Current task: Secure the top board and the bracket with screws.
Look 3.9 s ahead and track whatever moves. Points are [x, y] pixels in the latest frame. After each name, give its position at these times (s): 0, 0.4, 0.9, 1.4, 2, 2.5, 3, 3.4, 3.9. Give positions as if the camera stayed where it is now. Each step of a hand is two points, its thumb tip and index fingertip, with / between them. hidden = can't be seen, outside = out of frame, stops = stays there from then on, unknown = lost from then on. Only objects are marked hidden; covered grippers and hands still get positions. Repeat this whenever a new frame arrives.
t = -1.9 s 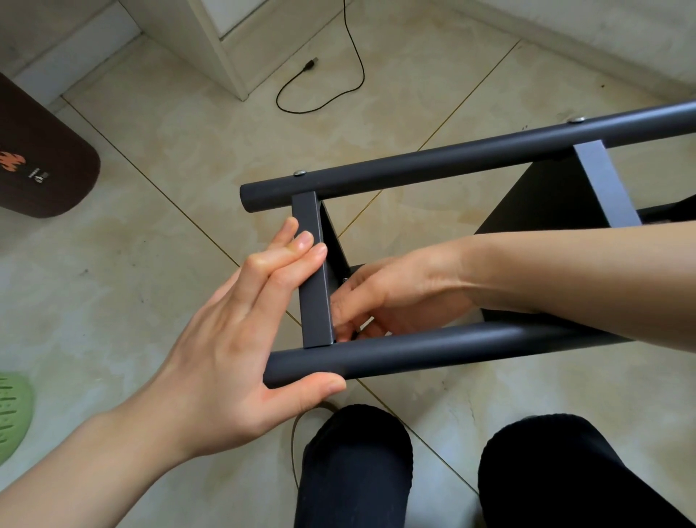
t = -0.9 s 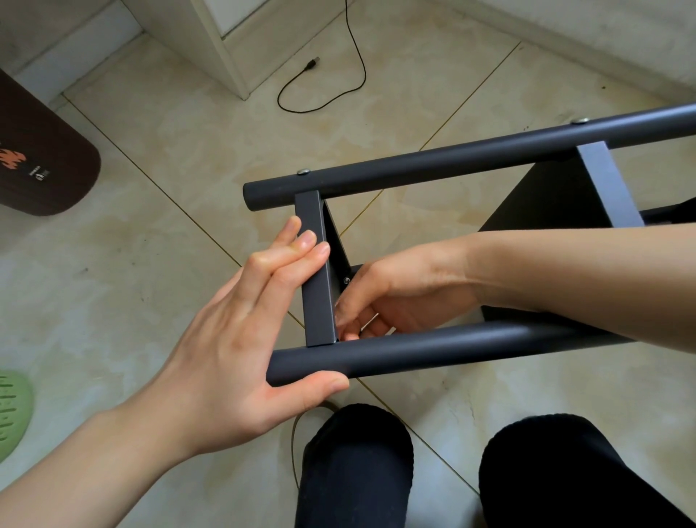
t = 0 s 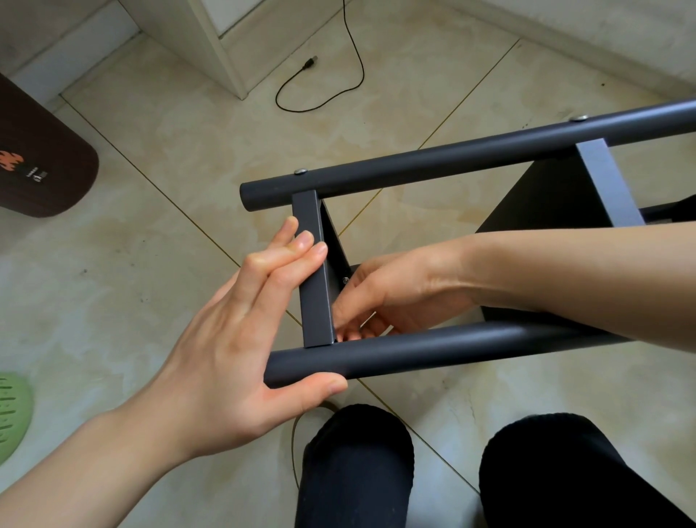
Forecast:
black three-tier shelf rack: [548, 209] [548, 210] [549, 210] [549, 209] [550, 208] [549, 209] [548, 208] [550, 207] [582, 197]
right hand: [324, 330]/[337, 344] [325, 329]/[338, 343] [324, 328]/[340, 344] [324, 330]/[338, 344] [324, 326]/[333, 340] [328, 329]/[336, 337] [330, 331]/[338, 339] [325, 329]/[339, 343] [353, 323]/[333, 337]

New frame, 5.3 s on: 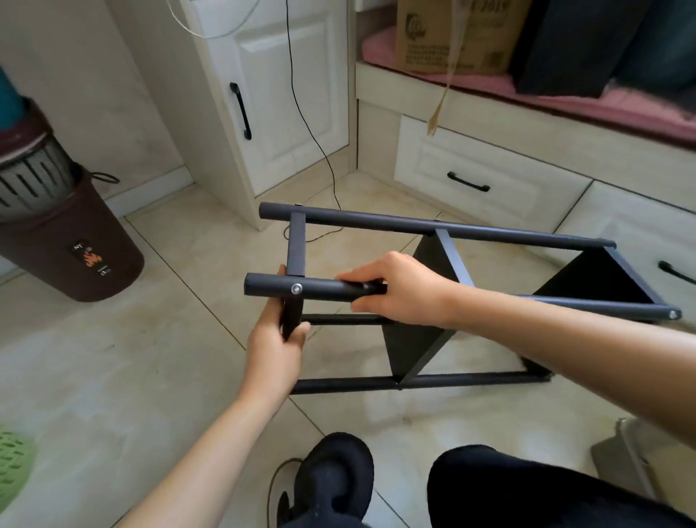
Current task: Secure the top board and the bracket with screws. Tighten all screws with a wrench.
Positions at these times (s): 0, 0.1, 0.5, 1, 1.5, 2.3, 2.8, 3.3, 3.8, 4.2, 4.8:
black three-tier shelf rack: [426, 305] [425, 307] [470, 268] [663, 284] outside outside outside outside outside outside outside
left hand: [303, 321]/[290, 283] [302, 297]/[289, 252] [358, 168]/[364, 77] [660, 90]/outside outside outside outside outside outside outside outside
right hand: [351, 301]/[330, 278] [356, 278]/[335, 254] [446, 175]/[436, 121] outside outside outside [695, 525]/[695, 527] outside/[658, 527] [668, 527]/[650, 515] [682, 510]/[674, 496] outside

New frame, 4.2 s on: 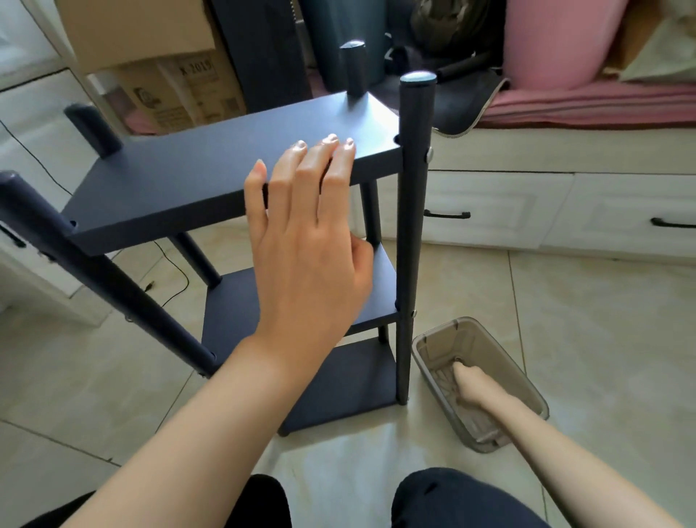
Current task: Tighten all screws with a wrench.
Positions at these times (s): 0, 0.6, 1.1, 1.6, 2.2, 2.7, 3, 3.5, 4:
black three-tier shelf rack: [304, 305] [233, 351] [240, 325] [260, 316] [166, 343] [192, 323] [199, 318] [194, 306] [183, 305]
small silver wrench: hidden [405, 337] [204, 271] [226, 260] [137, 202] [185, 151] [175, 149] [154, 138] [102, 146]
left hand: [335, 228]/[334, 142] [138, 255]/[154, 196] [94, 251]/[52, 234] [162, 294]/[176, 297] [89, 222]/[128, 229] [153, 188]/[146, 139] [147, 189]/[135, 144] [137, 174]/[124, 137] [120, 170]/[101, 136]
right hand: [465, 389]/[460, 381] [415, 339]/[416, 341] [249, 269]/[236, 265] [263, 261]/[255, 268] [209, 205]/[196, 227] [241, 169]/[228, 169] [223, 168]/[224, 177] [205, 153]/[201, 166] [161, 178]/[151, 181]

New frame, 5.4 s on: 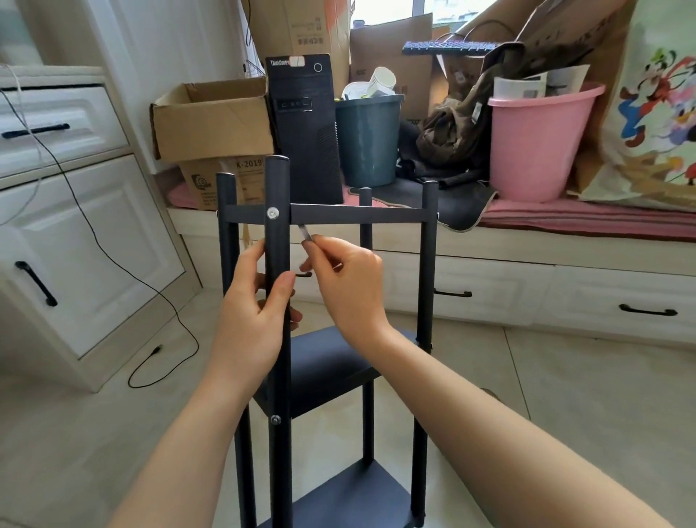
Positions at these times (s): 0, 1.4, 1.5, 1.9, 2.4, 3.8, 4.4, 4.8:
black three-tier shelf rack: [326, 365] [323, 352] [324, 352] [321, 356] [325, 364] [319, 361] [319, 373] [315, 374]
small silver wrench: [307, 235] [270, 236] [270, 235] [280, 239] [291, 241] [274, 238] [288, 246] [286, 248]
left hand: [288, 268]/[279, 234] [272, 271]/[265, 238] [271, 271]/[263, 241] [267, 270]/[262, 244] [271, 275]/[263, 247] [270, 280]/[263, 253] stops
right hand: [311, 244]/[305, 243] [272, 247]/[267, 242] [271, 245]/[266, 240] [288, 252]/[279, 257] [300, 250]/[293, 263] [277, 248]/[269, 244] [292, 257]/[289, 274] [291, 260]/[287, 275]

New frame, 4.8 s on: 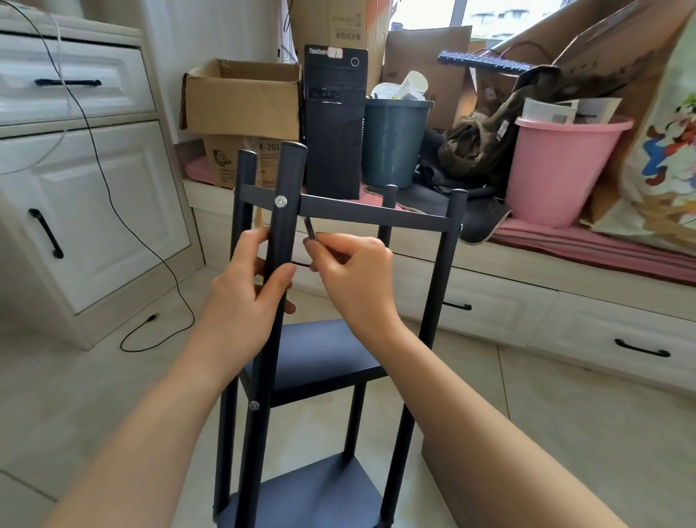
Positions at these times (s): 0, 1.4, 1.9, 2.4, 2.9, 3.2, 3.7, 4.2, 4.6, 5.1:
black three-tier shelf rack: [323, 355] [327, 345] [334, 356] [348, 368] [345, 364] [340, 366] [336, 365] [340, 362] [343, 363] [335, 360]
small silver wrench: [310, 229] [299, 224] [334, 236] [367, 316] hidden hidden hidden hidden [409, 257] [328, 233]
left hand: [290, 260]/[285, 231] [289, 260]/[287, 225] [310, 266]/[299, 211] [345, 292]/[321, 213] [339, 251]/[324, 225] [271, 253]/[236, 230] [276, 250]/[271, 269] [288, 253]/[307, 255] [284, 242]/[317, 251] [275, 240]/[310, 249]
right hand: [313, 242]/[307, 256] [303, 235]/[297, 229] [339, 250]/[327, 254] [368, 330]/[356, 336] [367, 317]/[350, 321] [379, 322]/[367, 331] [390, 326]/[383, 325] [406, 304]/[398, 308] [403, 277]/[393, 287] [336, 252]/[325, 262]

